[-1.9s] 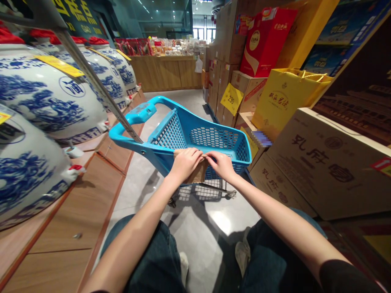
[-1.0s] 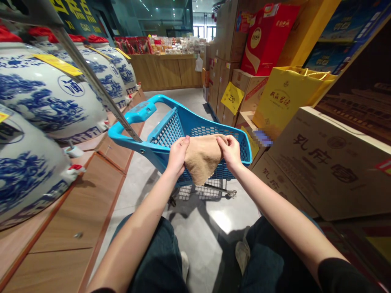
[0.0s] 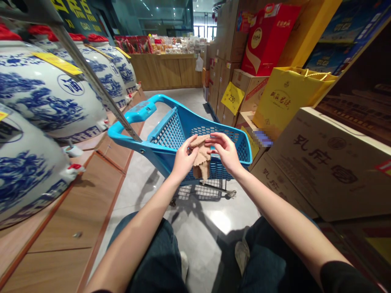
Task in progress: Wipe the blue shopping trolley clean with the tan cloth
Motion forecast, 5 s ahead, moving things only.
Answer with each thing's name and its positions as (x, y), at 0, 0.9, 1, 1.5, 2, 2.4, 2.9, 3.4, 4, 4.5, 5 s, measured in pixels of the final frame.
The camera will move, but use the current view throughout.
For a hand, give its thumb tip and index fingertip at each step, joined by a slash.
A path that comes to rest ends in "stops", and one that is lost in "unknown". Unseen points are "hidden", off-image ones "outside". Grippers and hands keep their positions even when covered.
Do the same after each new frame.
tan cloth: (201, 155) (206, 155) (203, 153) (217, 145) (208, 159) (209, 159) (222, 162) (236, 166) (229, 163) (222, 161) (229, 164)
left hand: (201, 148)/(200, 137) (199, 145)/(201, 143) (194, 140)/(200, 142) (204, 155)/(204, 144) (199, 157)/(202, 158) (200, 157)/(203, 156) (199, 158)/(202, 157) (197, 158)/(199, 157) (195, 157)/(197, 156) (192, 156)/(196, 154) (191, 154)/(194, 155)
right hand: (209, 144)/(209, 135) (211, 154)/(207, 150) (211, 156)/(206, 153) (218, 148)/(221, 145) (212, 163)/(214, 162) (211, 163)/(210, 158) (222, 163)/(219, 161) (230, 165)/(223, 164) (227, 168)/(226, 165) (222, 165)/(219, 159) (227, 167)/(228, 165)

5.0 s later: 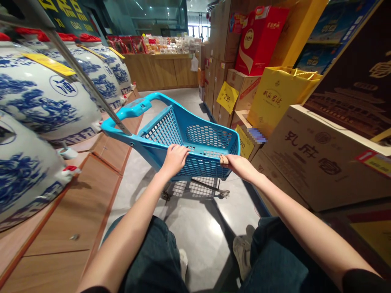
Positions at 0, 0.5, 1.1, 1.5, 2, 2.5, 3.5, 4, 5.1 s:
tan cloth: (225, 161) (226, 161) (223, 160) (218, 160) (217, 158) (226, 162) (179, 152) stops
left hand: (187, 153)/(190, 153) (187, 153)/(189, 154) (209, 164)/(213, 156) (208, 167)/(212, 156) (213, 166)/(214, 153) (226, 164)/(223, 158) (178, 153)/(181, 149) (176, 152)/(180, 147) (174, 154)/(180, 147)
right hand: (223, 165)/(224, 162) (223, 166)/(224, 164) (223, 165)/(221, 162) (218, 164)/(216, 161) (218, 164)/(214, 153) (228, 173)/(223, 161) (230, 170)/(229, 167) (221, 166)/(219, 160) (223, 167)/(222, 163)

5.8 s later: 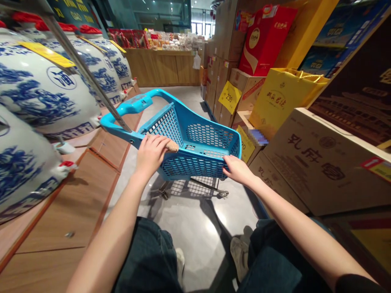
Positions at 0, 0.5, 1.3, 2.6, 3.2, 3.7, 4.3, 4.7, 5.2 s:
tan cloth: (170, 146) (184, 150) (156, 142) hidden hidden (231, 164) (237, 164) (216, 178) (196, 183)
left hand: (169, 149)/(173, 142) (180, 152)/(184, 147) (153, 145)/(159, 137) (228, 160)/(228, 154) (228, 162)/(224, 158) (226, 162)/(220, 161) (227, 167)/(220, 165) (206, 162)/(201, 170) (201, 184)/(199, 172)
right hand: (224, 167)/(222, 164) (224, 167)/(223, 164) (224, 167)/(223, 165) (225, 166)/(221, 149) (229, 164)/(228, 161) (233, 165)/(231, 166) (239, 163)/(231, 163) (220, 180)/(211, 174) (199, 185)/(194, 176)

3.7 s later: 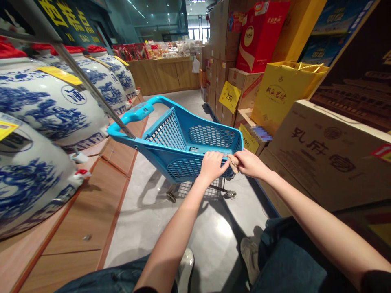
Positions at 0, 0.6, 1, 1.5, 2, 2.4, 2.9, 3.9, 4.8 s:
tan cloth: (234, 163) (241, 162) (220, 177) (200, 183) (201, 188) (185, 197) (184, 198) (169, 206) (166, 204)
blue shopping trolley: (186, 145) (188, 148) (189, 146) (186, 150) (186, 154) (182, 157) (184, 157) (181, 160) (182, 160)
left hand: (229, 161)/(223, 160) (230, 166)/(223, 165) (209, 162)/(204, 170) (204, 184)/(202, 172) (195, 189)/(200, 179) (188, 198)/(186, 191) (187, 201)/(188, 194) (173, 208)/(177, 200) (169, 208)/(171, 198)
right hand: (237, 164)/(234, 165) (243, 161)/(235, 162) (223, 179)/(214, 174) (203, 185)/(198, 176) (199, 191)/(204, 188) (193, 202)/(191, 187) (199, 197)/(196, 191) (192, 204)/(190, 198) (193, 205)/(190, 200)

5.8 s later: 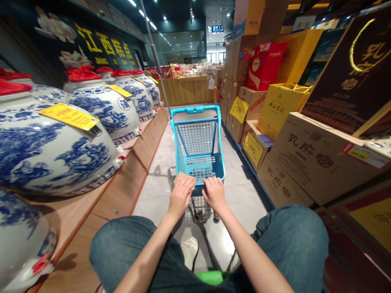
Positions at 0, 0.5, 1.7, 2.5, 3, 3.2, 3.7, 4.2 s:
tan cloth: (182, 179) (183, 179) (182, 176) (184, 183) (185, 180) (183, 180) (193, 185) (197, 185)
left hand: (185, 188)/(192, 180) (186, 189)/(194, 179) (184, 185)/(189, 175) (193, 189)/(196, 182) (189, 192)/(196, 181) (189, 189)/(193, 177) (193, 190)/(192, 176) (189, 188)/(192, 185)
right hand: (204, 187)/(202, 183) (204, 187)/(202, 183) (206, 186)/(204, 181) (205, 188)/(203, 183) (205, 188)/(202, 182) (203, 190)/(201, 180) (201, 192)/(193, 188) (198, 188)/(199, 185)

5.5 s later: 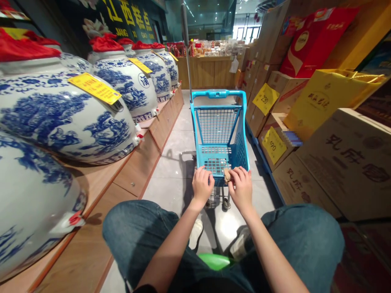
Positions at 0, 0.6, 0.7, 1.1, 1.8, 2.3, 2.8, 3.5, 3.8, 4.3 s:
tan cloth: (229, 175) (231, 175) (231, 175) (229, 173) (227, 150) (220, 140) (220, 141) (222, 142) stops
blue shopping trolley: (220, 142) (221, 142) (221, 142) (220, 138) (215, 126) (211, 119) stops
left hand: (209, 175)/(213, 176) (215, 177)/(219, 176) (215, 176)/(219, 176) (212, 174)/(214, 173) (209, 150)/(208, 152) (206, 141)/(206, 142) stops
right hand: (232, 180)/(228, 172) (237, 179)/(233, 172) (238, 179)/(233, 172) (236, 177)/(230, 168) (230, 152)/(226, 147) (223, 142)/(218, 137) (225, 143)/(221, 139) (229, 144)/(224, 138) stops

